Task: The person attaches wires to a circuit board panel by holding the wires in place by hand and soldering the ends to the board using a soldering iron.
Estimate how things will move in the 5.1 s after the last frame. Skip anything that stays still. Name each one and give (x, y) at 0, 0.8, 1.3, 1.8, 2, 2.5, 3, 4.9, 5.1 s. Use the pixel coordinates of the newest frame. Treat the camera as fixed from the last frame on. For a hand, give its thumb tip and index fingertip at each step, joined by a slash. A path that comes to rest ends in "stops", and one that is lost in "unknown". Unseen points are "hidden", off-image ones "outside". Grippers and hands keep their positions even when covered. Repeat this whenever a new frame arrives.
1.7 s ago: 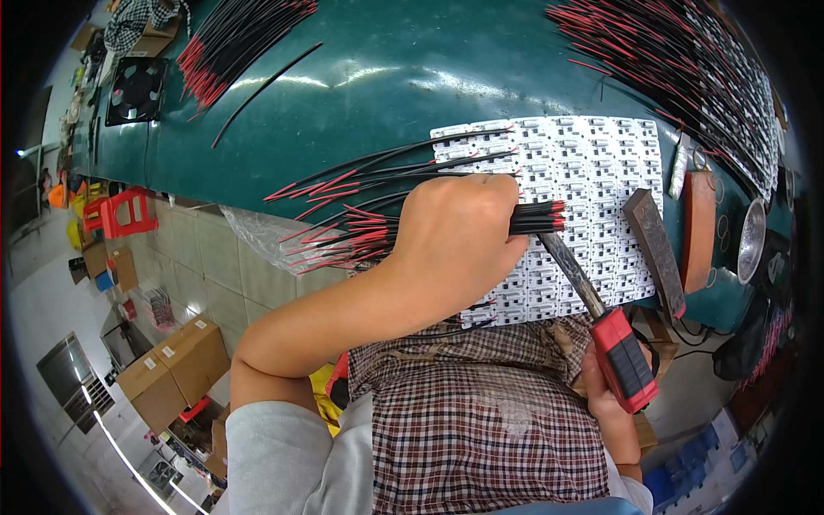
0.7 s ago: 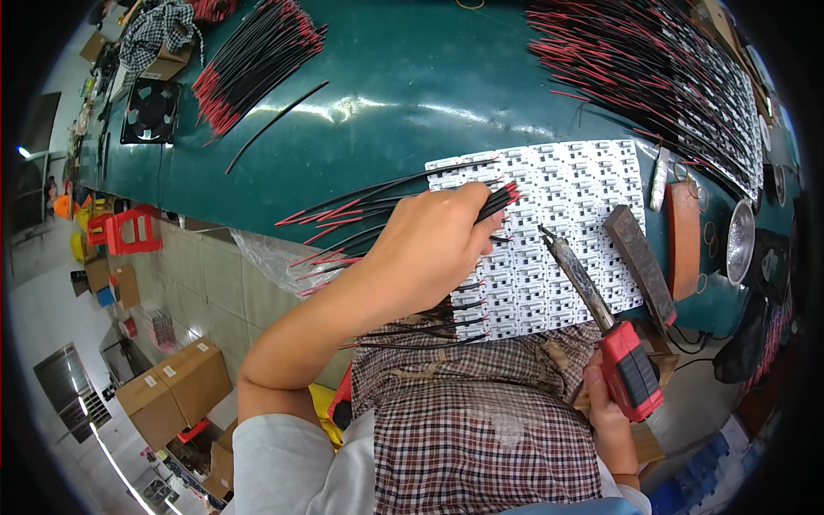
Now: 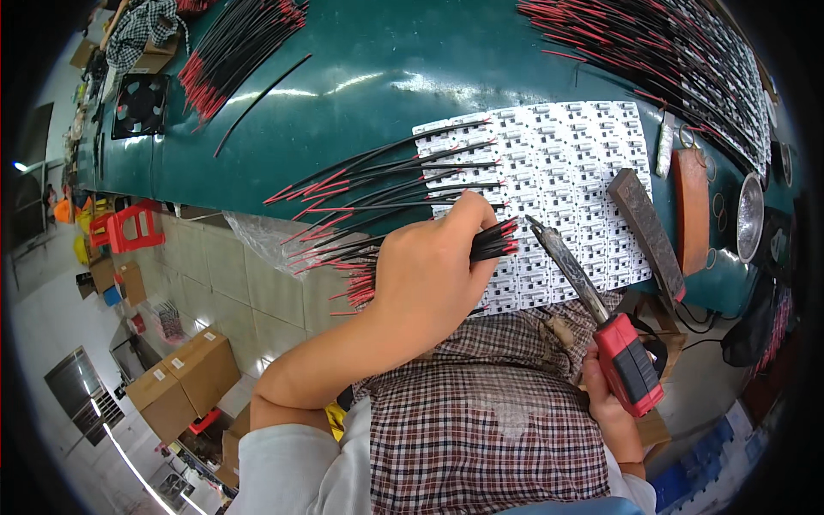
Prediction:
red soldering gun: (615, 337) (604, 335) (607, 340) (619, 345) (622, 340) (625, 342) (616, 352) (603, 352) (607, 356)
bundle of black and red wires: (431, 260) (441, 257) (441, 246) (443, 240) (441, 238) (414, 221) (439, 269) (442, 265) (442, 263)
left hand: (484, 249)/(483, 228) (497, 239)/(482, 234) (493, 233)/(483, 218) (497, 229)/(484, 211) (499, 229)/(485, 209) (465, 208)/(460, 190) (491, 252)/(486, 240) (498, 255)/(493, 244) (494, 256)/(493, 245)

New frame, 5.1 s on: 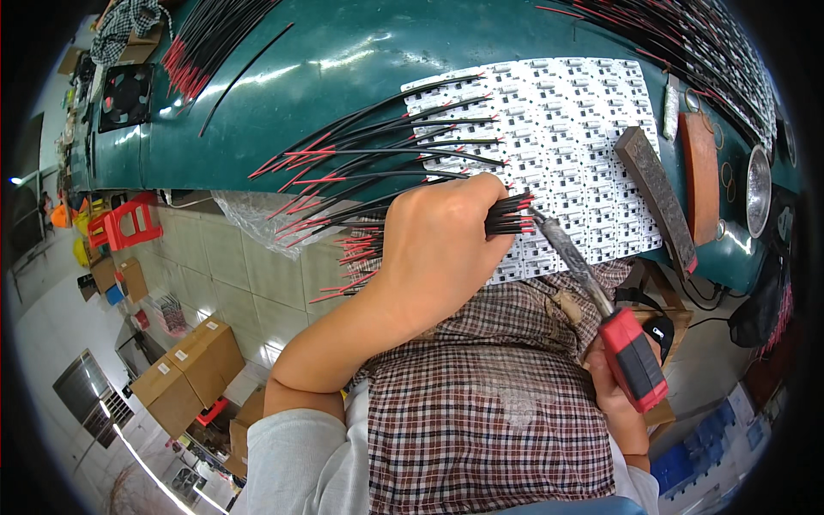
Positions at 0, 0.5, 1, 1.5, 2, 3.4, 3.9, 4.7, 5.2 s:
red soldering gun: (618, 332) (633, 330) (627, 343) (612, 335) (614, 338) (658, 353) (621, 358) (610, 346) (610, 347)
bundle of black and red wires: (438, 230) (432, 214) (441, 257) (441, 253) (441, 252) (385, 198) (438, 268) stops
left hand: (494, 222)/(493, 209) (488, 203)/(484, 187) (502, 235)/(487, 231) (509, 237)/(490, 232) (509, 237)/(492, 229) (455, 171)/(450, 155) (494, 258)/(500, 241) (512, 253)/(498, 245) (510, 254)/(497, 245)
right hand: (588, 354)/(597, 338) (591, 355)/(600, 340) (593, 364)/(604, 345) (585, 362)/(594, 346) (588, 363)/(600, 348) (615, 378)/(623, 366) (588, 382)/(599, 364) (583, 375)/(593, 361) (581, 375)/(591, 361)

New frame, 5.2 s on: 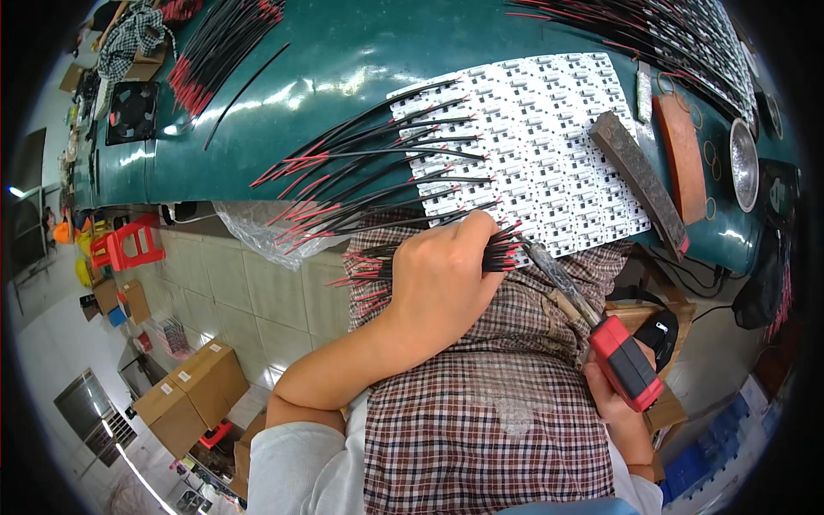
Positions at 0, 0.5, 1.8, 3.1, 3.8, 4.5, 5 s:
red soldering gun: (610, 337) (609, 337) (623, 351) (603, 353) (649, 332) (669, 256) (659, 220)
bundle of black and red wires: (433, 261) (433, 258) (418, 273) (436, 270) (433, 257) (396, 116) (398, 122)
left hand: (499, 249)/(485, 240) (499, 245)/(486, 234) (479, 242)/(488, 224) (501, 263)/(492, 252) (496, 250)/(491, 237) (469, 85)/(451, 89) (476, 96)/(458, 90)
right hand: (583, 368)/(591, 353) (583, 372)/(591, 355) (589, 379)/(601, 359) (580, 376)/(593, 366) (608, 361)/(616, 348) (627, 297)/(636, 277) (626, 267)/(637, 235)

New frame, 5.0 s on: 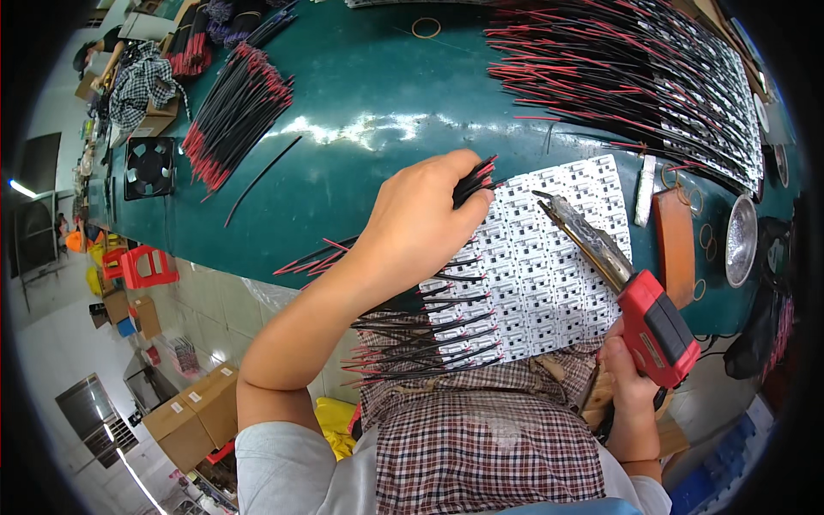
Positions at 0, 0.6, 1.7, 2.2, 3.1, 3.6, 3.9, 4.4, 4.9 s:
red soldering gun: (641, 299) (614, 289) (617, 304) (633, 310) (641, 326) (627, 327) (615, 327) (609, 321) (612, 328)
bundle of black and red wires: (409, 219) (416, 225) (421, 229) (422, 226) (409, 255) (413, 256) (415, 257) (418, 255) (418, 247)
left hand: (480, 195)/(465, 185) (486, 200)/(471, 191) (490, 207)/(478, 195) (492, 202)/(476, 196) (484, 226)/(470, 215) (493, 234)/(483, 229) (495, 236)/(481, 230) (492, 242)/(484, 232) (494, 235)/(480, 225)
right hand: (606, 341)/(619, 312) (582, 337)/(588, 319) (583, 347)/(591, 331) (591, 352)/(601, 335) (601, 362)/(611, 352) (588, 368)/(596, 351) (581, 368)/(589, 350) stops

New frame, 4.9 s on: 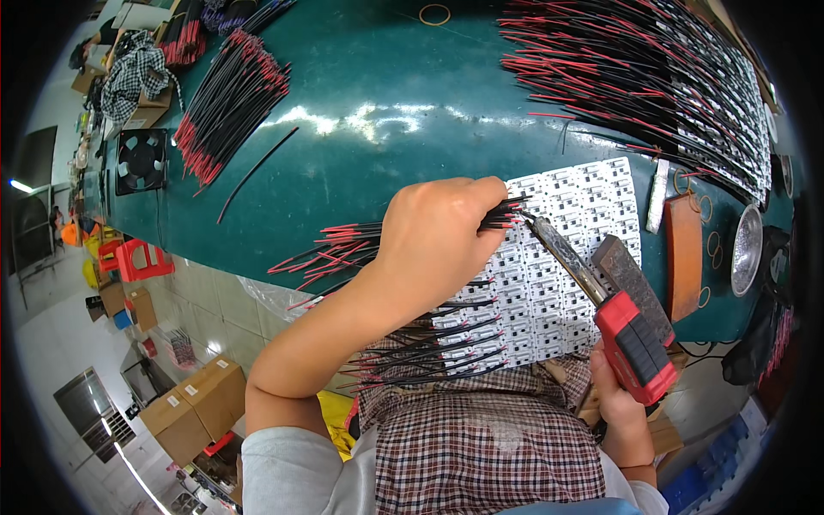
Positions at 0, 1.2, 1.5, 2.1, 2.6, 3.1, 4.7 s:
red soldering gun: (618, 317) (637, 319) (637, 323) (618, 333) (613, 330) (609, 327) (630, 331)
bundle of black and red wires: (422, 229) (405, 219) (411, 231) (430, 251) (432, 245) (433, 245) (420, 229)
left hand: (501, 217)/(487, 207) (463, 186)/(479, 167) (483, 198)/(474, 187) (504, 238)/(495, 225) (502, 235)/(494, 222) (499, 238)/(497, 222) (497, 204)/(483, 200)

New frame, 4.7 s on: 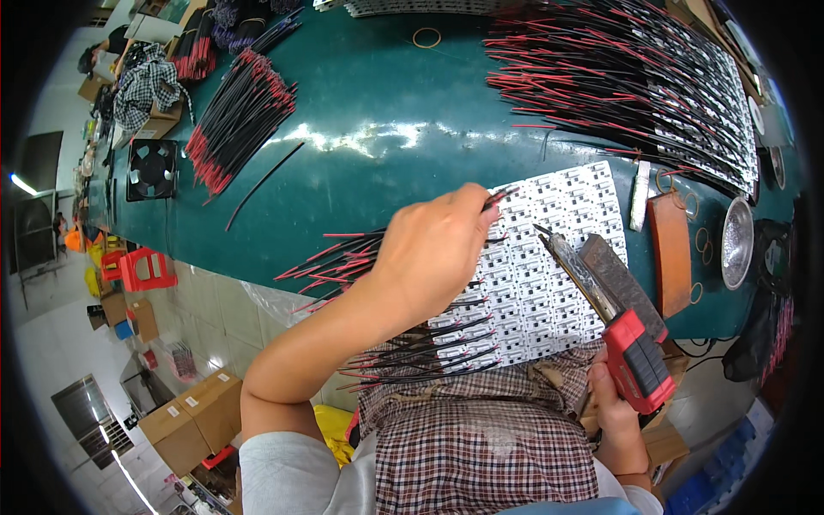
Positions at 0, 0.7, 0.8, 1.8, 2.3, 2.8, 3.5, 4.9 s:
red soldering gun: (624, 333) (623, 345) (621, 345) (611, 345) (606, 348) (632, 344) (627, 358) (613, 358)
bundle of black and red wires: (418, 237) (424, 285) (425, 284) (431, 274) (430, 261) (424, 258) (430, 291) (433, 281)
left hand: (489, 212)/(476, 210) (496, 262)/(485, 252) (494, 261)/(484, 251) (496, 254)/(485, 247) (495, 248)/(485, 243) (495, 231)/(486, 225) (492, 273)/(491, 259) (501, 262)/(494, 255)
right hand: (589, 370)/(596, 357) (586, 383)/(592, 367) (585, 383)/(591, 366) (582, 377)/(590, 355) (582, 379)/(589, 358) (593, 379)/(600, 363) (589, 393)/(597, 373) (582, 390)/(591, 368)

